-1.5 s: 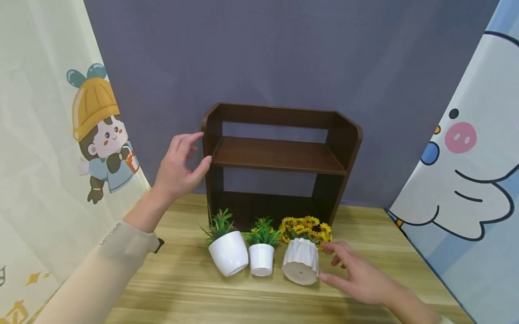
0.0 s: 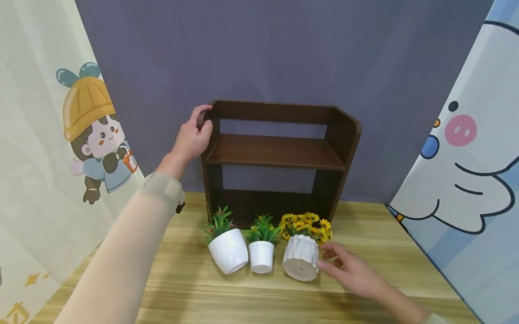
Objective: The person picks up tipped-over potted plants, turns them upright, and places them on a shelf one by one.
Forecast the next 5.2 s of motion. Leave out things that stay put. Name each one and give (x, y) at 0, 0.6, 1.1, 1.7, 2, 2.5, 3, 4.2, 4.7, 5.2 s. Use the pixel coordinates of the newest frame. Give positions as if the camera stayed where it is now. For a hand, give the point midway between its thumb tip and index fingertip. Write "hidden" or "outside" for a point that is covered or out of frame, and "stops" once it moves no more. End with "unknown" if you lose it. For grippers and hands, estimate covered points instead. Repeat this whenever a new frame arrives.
right hand: (322, 257) (316, 257) (311, 255) (306, 255) (306, 258) (304, 257) (313, 256) stops

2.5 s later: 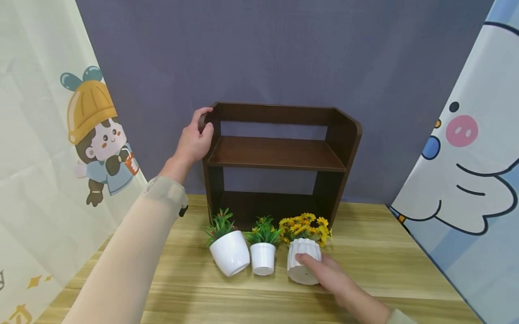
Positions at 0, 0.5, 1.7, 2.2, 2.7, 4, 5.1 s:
yellow daisies in ribbed white pot: (304, 251) (309, 249) (309, 247) (310, 247) (310, 247) (310, 246) (307, 239)
right hand: (305, 259) (315, 258) (316, 256) (317, 256) (317, 255) (316, 255) (314, 246)

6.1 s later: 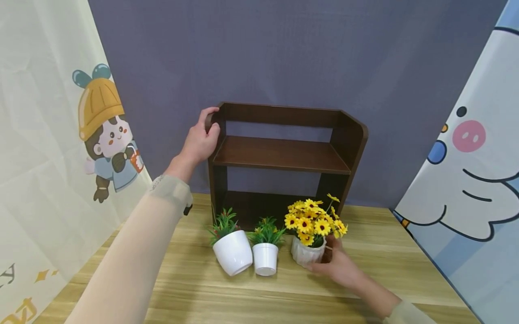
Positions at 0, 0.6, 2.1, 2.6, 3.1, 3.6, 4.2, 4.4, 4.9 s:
yellow daisies in ribbed white pot: (310, 241) (310, 242) (312, 242) (313, 235) (318, 225) (319, 213) (323, 185) (325, 174) (323, 154)
right hand: (319, 253) (324, 254) (317, 250) (319, 241) (321, 233) (322, 224) (328, 196) (328, 185) (327, 163)

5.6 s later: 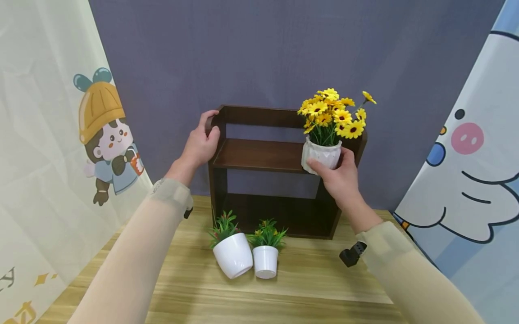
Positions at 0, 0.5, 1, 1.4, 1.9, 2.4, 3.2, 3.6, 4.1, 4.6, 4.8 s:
right hand: (327, 153) (327, 150) (327, 147) (328, 146) (327, 147) (327, 148) (329, 149) (335, 159) (333, 193) (328, 228) (323, 241)

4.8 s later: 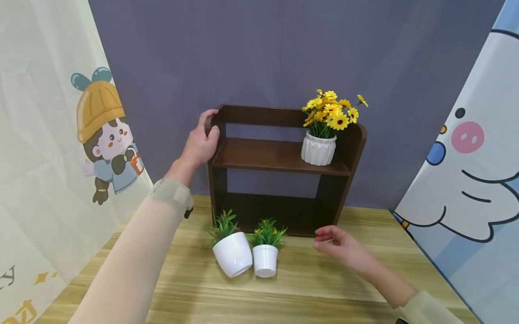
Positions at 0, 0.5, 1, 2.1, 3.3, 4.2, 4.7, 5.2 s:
small white pot with green plant and yellow blossoms: (265, 250) (265, 250) (265, 250) (265, 250) (273, 247) (275, 246) (273, 244) (273, 241)
right hand: (318, 241) (301, 260) (281, 264) (269, 260) (279, 258) (281, 263) (280, 260) (278, 257)

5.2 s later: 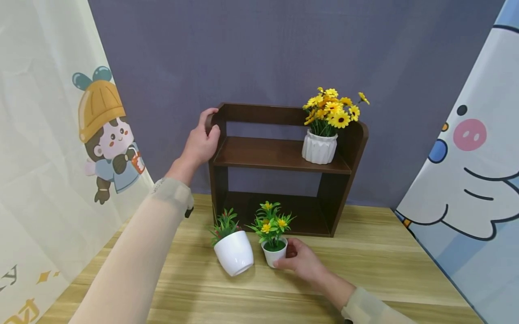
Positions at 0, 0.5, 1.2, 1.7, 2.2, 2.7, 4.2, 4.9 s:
small white pot with green plant and yellow blossoms: (274, 240) (275, 239) (276, 240) (275, 240) (277, 237) (278, 227) (285, 165) (285, 145)
right hand: (280, 256) (280, 253) (280, 255) (279, 254) (280, 252) (280, 241) (288, 181) (287, 161)

